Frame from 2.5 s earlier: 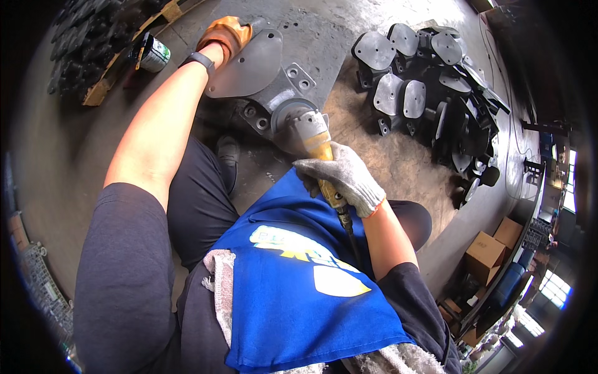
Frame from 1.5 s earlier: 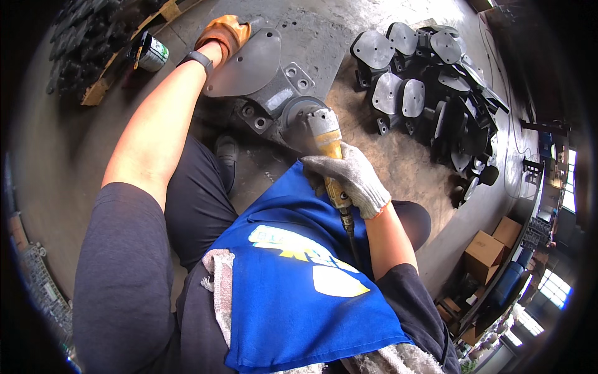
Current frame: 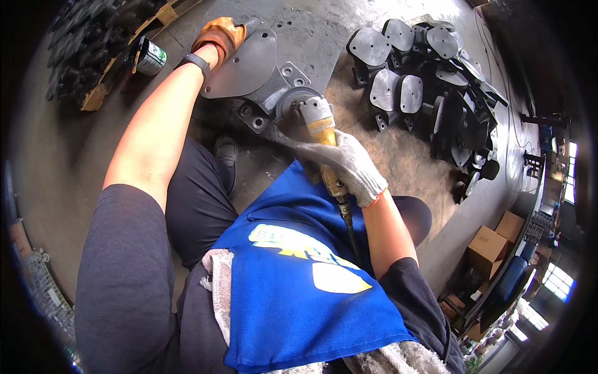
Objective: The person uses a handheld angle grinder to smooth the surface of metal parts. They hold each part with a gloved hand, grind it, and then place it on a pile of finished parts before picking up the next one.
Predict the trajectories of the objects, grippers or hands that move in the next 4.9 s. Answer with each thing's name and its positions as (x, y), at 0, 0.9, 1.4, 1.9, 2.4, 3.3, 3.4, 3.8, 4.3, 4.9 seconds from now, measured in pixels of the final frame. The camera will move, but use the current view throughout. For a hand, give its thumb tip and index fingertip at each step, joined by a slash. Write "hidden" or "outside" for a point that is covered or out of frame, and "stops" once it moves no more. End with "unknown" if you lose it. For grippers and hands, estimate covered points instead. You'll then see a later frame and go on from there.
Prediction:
yellow angle grinder: (318, 126) (310, 128) (314, 135) (309, 133) (307, 129) (397, 144) (407, 139) (387, 130) (386, 139) (371, 146)
gray metal bracket with oval plate: (247, 70) (246, 71) (247, 69) (246, 69) (245, 70) (257, 73) (259, 70) (270, 63) (106, 130) (149, 224)
left hand: (242, 24)/(228, 26) (243, 26)/(229, 27) (250, 32)/(234, 28) (247, 32)/(233, 29) (243, 26)/(228, 26) (245, 31)/(233, 34) (239, 45)/(226, 46) (266, 37)/(250, 29) (93, 121)/(82, 123) (133, 221)/(137, 218)
right hand: (302, 145)/(309, 148) (295, 151)/(303, 152) (298, 159)/(304, 159) (291, 157)/(302, 161) (291, 154)/(299, 158) (396, 154)/(376, 144) (419, 142)/(393, 130) (391, 125)/(378, 120) (387, 134)/(372, 135) (369, 137)/(362, 137)

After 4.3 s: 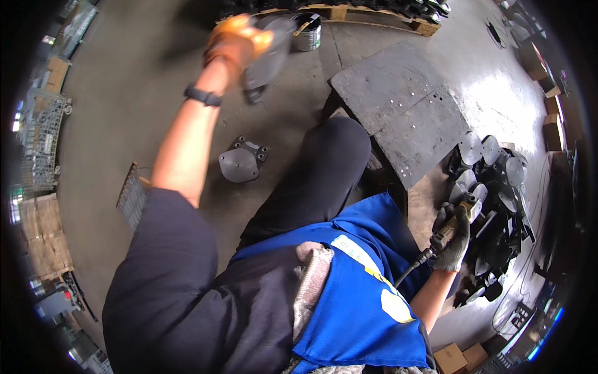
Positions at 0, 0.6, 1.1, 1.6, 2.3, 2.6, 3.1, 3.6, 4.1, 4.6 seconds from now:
yellow angle grinder: (460, 215) (448, 215) (440, 217) (496, 249) (493, 275) (495, 270) (489, 268) (494, 258) (483, 217) (458, 191)
gray metal bracket with oval plate: (268, 54) (200, 160) hidden hidden hidden hidden hidden hidden hidden hidden
gray metal bracket with oval plate: (462, 183) (462, 183) (462, 183) (462, 183) (454, 180) (434, 166) (424, 200) (461, 185) (409, 108) (385, 104)
left hand: (266, 36)/(250, 29) (188, 146)/(192, 147) (212, 167)/(216, 168) (294, 80)/(294, 76) (450, 165)/(442, 168) (422, 152)/(416, 157) (420, 193)/(410, 195) (462, 164)/(446, 158) (405, 65)/(398, 83) (380, 70)/(370, 65)
right hand: (463, 212)/(452, 207) (450, 208)/(444, 206) (438, 211)/(430, 206) (503, 251)/(502, 234) (498, 278)/(499, 263) (500, 270)/(499, 257) (495, 269)/(495, 257) (502, 257)/(500, 244) (478, 215)/(469, 205) (452, 193)/(443, 189)

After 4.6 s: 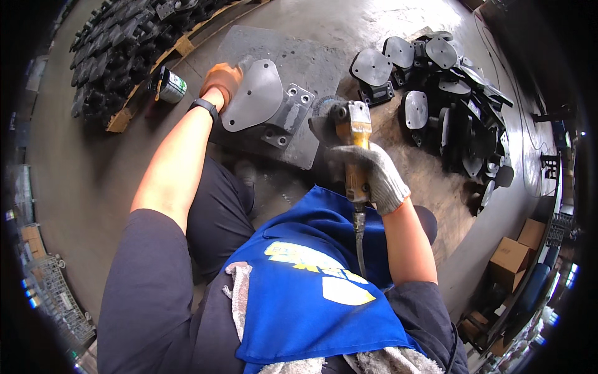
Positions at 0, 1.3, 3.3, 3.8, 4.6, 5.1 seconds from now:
yellow angle grinder: (353, 140) (331, 136) (318, 151) (322, 150) (319, 142) (327, 142)
left hand: (236, 72)/(229, 73) (232, 79)/(230, 75) (237, 74)/(229, 72) (240, 72)/(229, 71) (232, 77)/(230, 70) (248, 72)/(236, 71)
right hand: (342, 149)/(336, 149) (314, 149)/(317, 157) (307, 176)/(315, 175) (307, 173)/(315, 172) (306, 163)/(311, 161) (311, 160)/(315, 164)

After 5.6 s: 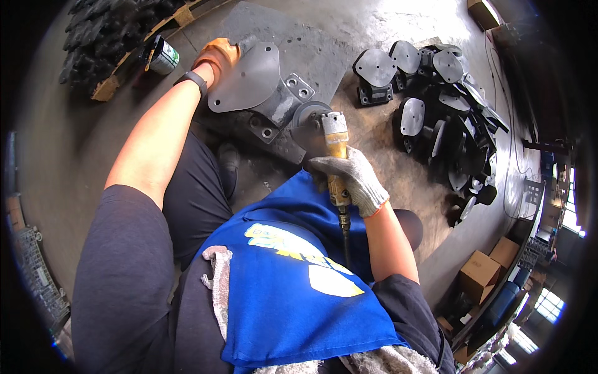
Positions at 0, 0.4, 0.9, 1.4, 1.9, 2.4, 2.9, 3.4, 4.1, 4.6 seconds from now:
yellow angle grinder: (334, 145) (308, 142) (310, 147) (310, 150) (307, 158) (312, 148) (317, 145) (317, 146) (316, 145) (308, 145)
left hand: (242, 54)/(228, 50) (231, 58)/(227, 50) (233, 59)/(233, 47) (238, 56)/(228, 49) (233, 53)/(224, 50) (238, 47)/(229, 49) (233, 57)/(231, 52) (226, 56)/(227, 52) (234, 55)/(231, 49) (228, 54)/(224, 50)
right hand: (315, 159)/(316, 163) (294, 165)/(300, 164) (293, 170)/(300, 165) (293, 175)/(300, 172) (292, 182)/(300, 178) (294, 168)/(299, 167) (298, 165)/(301, 165) (298, 168)/(300, 169) (295, 168)/(299, 167) (290, 167)/(292, 164)

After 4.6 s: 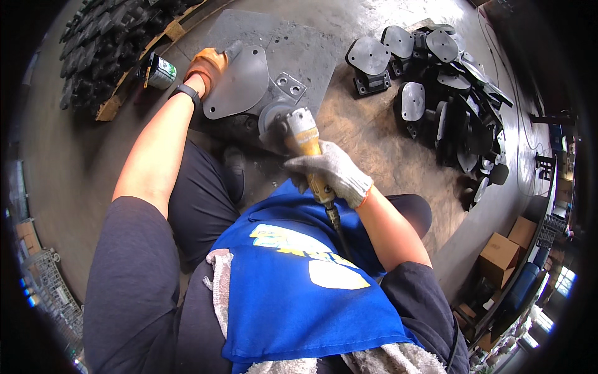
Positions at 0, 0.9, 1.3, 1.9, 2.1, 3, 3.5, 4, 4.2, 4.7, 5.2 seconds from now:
yellow angle grinder: (305, 140) (299, 159) (300, 150) (380, 119) (370, 125) (359, 142) (351, 157) (414, 174) (452, 187) (463, 203) (454, 195)
gray metal bracket with oval plate: (241, 86) (244, 86) (244, 85) (249, 91) (216, 100) (168, 171) (146, 182) hidden hidden hidden hidden
gray metal bracket with oval plate: (368, 58) (368, 58) (368, 58) (368, 58) (368, 58) (368, 58) (368, 58) (368, 58) (368, 58) (353, 56) (345, 90)
left hand: (221, 62)/(217, 58) (225, 63)/(219, 55) (230, 63)/(221, 56) (250, 59)/(242, 59) (233, 54)/(220, 56) (152, 163)/(154, 170) (128, 160)/(130, 166) (320, 31)/outside (368, 67)/(350, 37) (347, 40)/(333, 47) (341, 101)/(342, 101)
right hand: (288, 163)/(292, 161) (286, 183)/(289, 180) (285, 174)/(289, 168) (373, 115)/(354, 108) (365, 118)/(349, 112) (351, 142)/(335, 140) (336, 157)/(324, 155) (405, 177)/(392, 166) (444, 192)/(432, 176) (458, 208)/(448, 193) (452, 194)/(440, 181)

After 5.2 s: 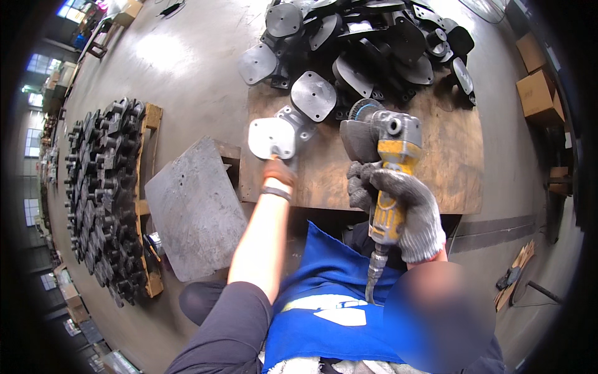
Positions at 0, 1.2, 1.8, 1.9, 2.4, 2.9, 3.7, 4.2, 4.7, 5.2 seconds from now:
yellow angle grinder: (392, 168) (334, 164) (237, 237) (224, 240) (237, 246) (216, 248) (202, 247) (200, 246) (219, 256) (219, 263)
gray metal bracket with oval plate: (274, 137) (204, 213) (197, 205) (198, 206) (205, 207) (197, 219) (200, 213) (198, 217) (203, 216) (211, 219)
left hand: (279, 149)/(281, 147) (181, 208)/(188, 201) (167, 206)/(177, 214) (167, 209)/(175, 217) (177, 196)/(179, 196) (148, 215)/(155, 218) (157, 206)/(164, 212) (156, 207)/(164, 212) (174, 205)/(173, 209) (178, 209)/(178, 214)
right hand: (385, 175)/(364, 171) (326, 163)/(310, 168) (233, 249)/(235, 244) (221, 255)/(228, 249) (234, 261)/(240, 258) (214, 264)/(227, 261) (198, 259)/(215, 258) (197, 258)/(215, 259) (217, 270)/(232, 268) (216, 277)/(234, 270)

